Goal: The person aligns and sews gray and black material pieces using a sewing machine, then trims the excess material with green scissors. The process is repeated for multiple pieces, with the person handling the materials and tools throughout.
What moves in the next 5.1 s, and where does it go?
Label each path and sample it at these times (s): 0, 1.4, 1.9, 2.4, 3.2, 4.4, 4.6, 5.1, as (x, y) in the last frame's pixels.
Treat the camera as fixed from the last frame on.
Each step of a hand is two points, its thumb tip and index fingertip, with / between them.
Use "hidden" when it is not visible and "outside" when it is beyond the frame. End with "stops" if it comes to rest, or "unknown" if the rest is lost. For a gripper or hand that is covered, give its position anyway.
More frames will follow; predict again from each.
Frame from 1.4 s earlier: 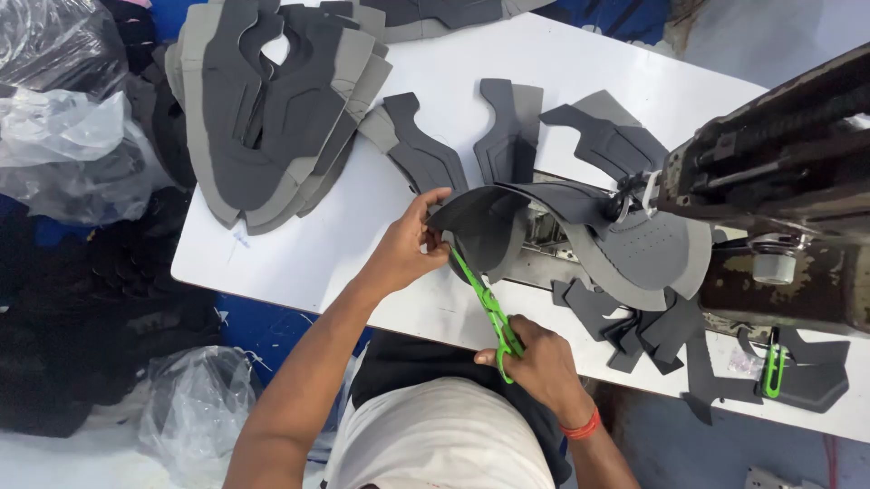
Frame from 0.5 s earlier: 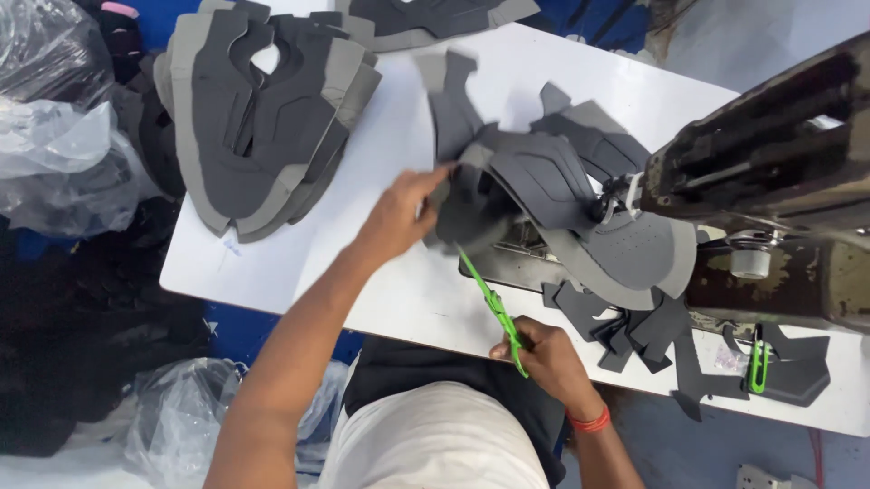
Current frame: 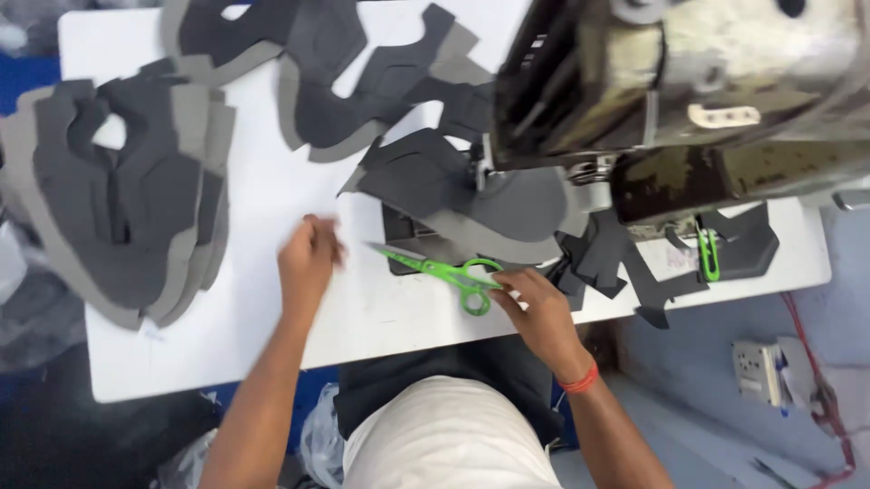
gray and black shoe upper: (476, 197) (445, 199) (433, 183) (424, 148) stops
gray and black shoe upper: (116, 224) (116, 224) (116, 224) (116, 224) (116, 224) (123, 218) (111, 218) (144, 339)
small black overlay piece: hidden hidden hidden hidden (591, 241) (530, 278) (500, 281) (386, 350)
left hand: (327, 227)/(338, 229) (438, 206)/(442, 199) (431, 201)/(436, 208) (432, 157)/(435, 154) (436, 326)/(431, 322) (110, 229)/(16, 251) (103, 227)/(20, 241) (101, 373)/(49, 334)
right hand: (494, 295)/(495, 278) (518, 246)/(535, 205) (520, 218)/(531, 193) (535, 181)/(529, 193) (600, 216)/(600, 189) (548, 327)/(543, 313) (517, 334)/(508, 321) (408, 402)/(401, 382)

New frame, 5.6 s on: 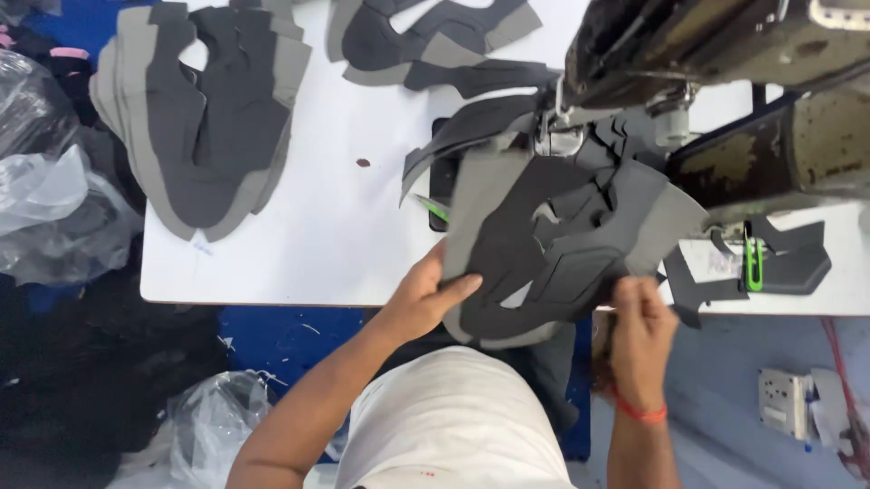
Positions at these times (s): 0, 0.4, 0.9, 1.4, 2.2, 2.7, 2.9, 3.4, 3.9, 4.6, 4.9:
gray and black shoe upper: (537, 258) (533, 262) (526, 268) (528, 268) (504, 294) (506, 297) (511, 293) (545, 284) stops
small black overlay piece: (598, 269) (627, 271) (513, 281) (503, 287) (478, 292) (476, 298) (475, 297) (468, 270) stops
left hand: (478, 281)/(481, 238) (495, 259)/(501, 246) (484, 265)/(490, 286) (488, 299)/(488, 284) (485, 321)/(477, 274) (490, 329)/(489, 310) (495, 331)/(494, 315) (504, 303)/(499, 287) stops
right hand: (613, 285)/(606, 269) (611, 310)/(624, 288) (513, 313)/(512, 291) (561, 306)/(564, 272) (511, 331)/(520, 272) (509, 337)/(516, 281) (540, 329)/(553, 293) (576, 329)/(611, 286) stops

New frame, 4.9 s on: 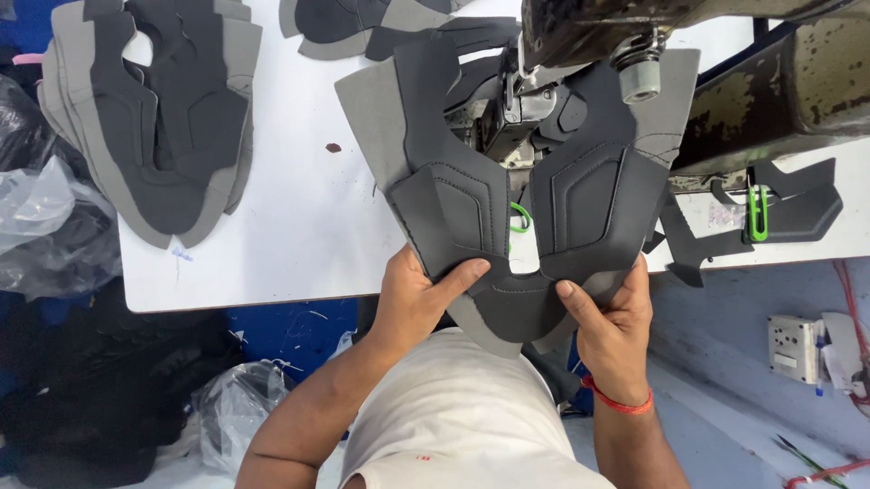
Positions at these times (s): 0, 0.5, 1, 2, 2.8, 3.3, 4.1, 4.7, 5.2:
gray and black shoe upper: (521, 244) (522, 244) (522, 245) (519, 246) (507, 241) (549, 251) (545, 254) (513, 241) (512, 228)
small black overlay piece: (443, 236) (443, 235) (443, 236) (446, 240) (477, 256) (525, 266) (523, 272) (496, 258) (490, 252)
left hand: (483, 265)/(477, 249) (484, 262)/(478, 250) (484, 265)/(478, 251) (484, 268)/(474, 249) (498, 289)/(494, 269) (522, 262)/(497, 215) (513, 237)/(487, 252) (482, 209)/(475, 216) (477, 202)/(461, 213)
right hand: (564, 284)/(598, 238) (566, 285)/(599, 242) (566, 284)/(599, 241) (569, 287)/(600, 234) (524, 289)/(530, 253) (553, 314)/(567, 289) (548, 313)/(577, 258) (531, 304)/(562, 242) (527, 301)/(562, 238)

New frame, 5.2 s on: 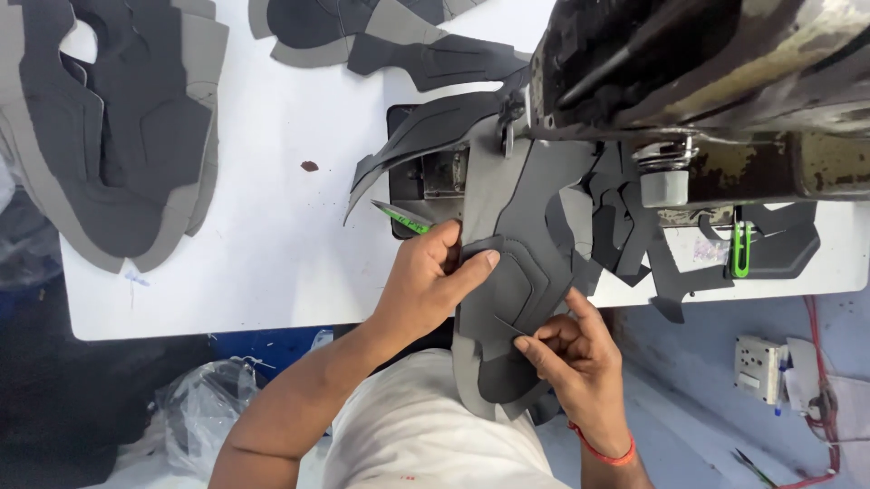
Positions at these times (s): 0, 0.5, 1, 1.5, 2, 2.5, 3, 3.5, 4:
gray and black shoe upper: (519, 278) (520, 249) (532, 215) (536, 195) (534, 177) (536, 165) (512, 179) (485, 181) (474, 181)
small black overlay piece: (496, 302) (500, 262) (511, 222) (510, 196) (509, 171) (510, 155) (509, 165) (518, 153) (509, 153)
left hand: (491, 259)/(473, 267) (494, 201)/(478, 215) (500, 150)/(487, 164) (500, 207)/(469, 134) (498, 177)/(468, 112) (498, 166)/(473, 93) (485, 146)/(485, 77) (492, 174)/(479, 94) (494, 174)/(492, 84)
right hand: (527, 345)/(564, 286) (532, 303)/(569, 232) (545, 263)/(581, 184) (548, 238)/(583, 160) (552, 214)/(586, 147) (546, 184)/(559, 192) (529, 181)/(557, 136) (504, 178)/(534, 141) (553, 156)/(563, 141)

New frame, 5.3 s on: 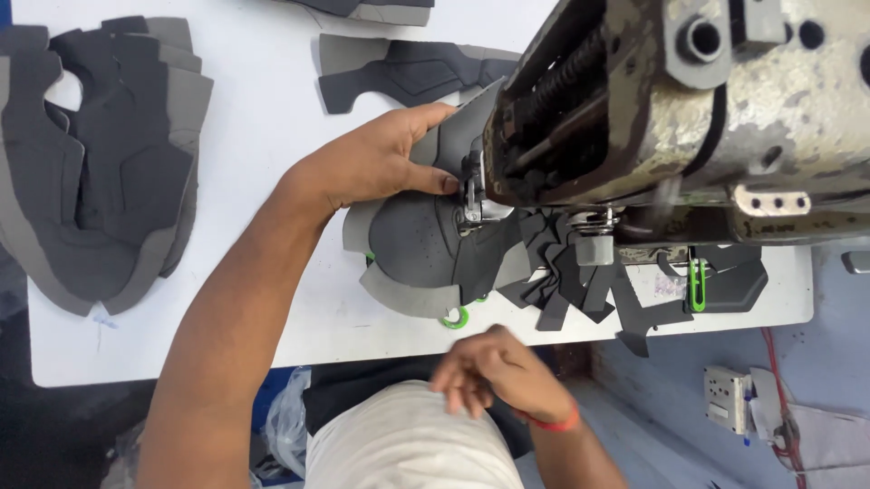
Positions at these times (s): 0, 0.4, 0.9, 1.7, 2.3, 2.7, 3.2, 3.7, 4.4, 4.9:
green scissors: (453, 316) (453, 316) (453, 316) (453, 316) (453, 316) (407, 281) (403, 284) (401, 322) (234, 381) (241, 381)
gray and black shoe upper: (428, 75) (428, 75) (428, 75) (428, 75) (428, 75) (329, 93) (295, 198) (231, 251) (184, 233) (209, 234)
gray and black shoe upper: (449, 224) (449, 220) (464, 229) (470, 220) (471, 218) (462, 205) stops
small black overlay piece: (473, 204) (473, 202) (457, 195) (415, 174) (410, 170) (402, 196) stops
left hand: (461, 193)/(482, 130) (466, 189)/(487, 129) (458, 190)/(457, 123) (444, 208)/(406, 165) (440, 210)/(409, 163) (383, 141)/(327, 84) (275, 131)/(300, 119) (218, 245)/(205, 201) (198, 294)/(152, 259) (232, 296)/(191, 263)
right hand: (491, 347)/(445, 388) (475, 282)/(433, 287) (505, 271)/(505, 294) (521, 243)/(535, 216) (564, 234)/(548, 218) (443, 307)/(436, 282) (434, 316)/(450, 302) (420, 365)/(436, 356) (393, 398)/(341, 407) (342, 459)/(330, 405)

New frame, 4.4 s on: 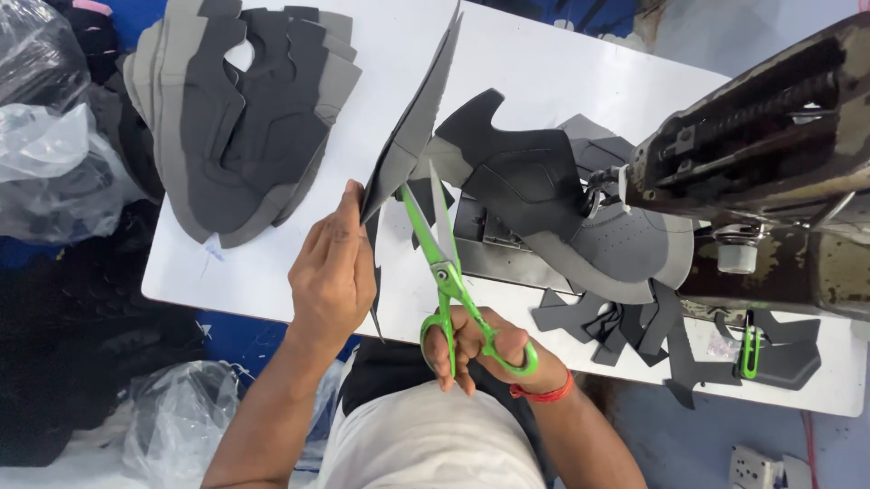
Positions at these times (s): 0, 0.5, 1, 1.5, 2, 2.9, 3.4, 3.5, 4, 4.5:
green scissors: (444, 274) (448, 276) (460, 282) (512, 268) (514, 271) (531, 275) stops
gray and black shoe upper: (401, 163) (417, 169) (386, 87) hidden hidden hidden hidden hidden hidden hidden
gray and black shoe upper: (571, 217) (571, 217) (571, 217) (571, 217) (571, 217) (571, 217) (553, 209) (550, 208) (543, 197) (536, 166)
small black overlay piece: (517, 206) (517, 206) (517, 206) (517, 206) (517, 206) (517, 206) (498, 204) (496, 207) (488, 210) (492, 183)
left hand: (359, 227)/(348, 184) (381, 236)/(373, 195) (358, 163)/(337, 118) (469, 113)/(461, 61) (426, 136)/(420, 122) (500, 301)/(484, 312) (547, 230)/(543, 227) (549, 229)/(546, 226) (547, 227)/(546, 226) (557, 191)/(558, 191)
right hand: (534, 337)/(443, 359) (496, 371)/(438, 353) (456, 333)/(465, 338) (535, 302)/(535, 285) (524, 308)/(532, 288) (573, 335)/(610, 317) (604, 271)/(617, 241) (605, 267)/(619, 238) (599, 258)/(612, 233) (613, 224)/(607, 236)

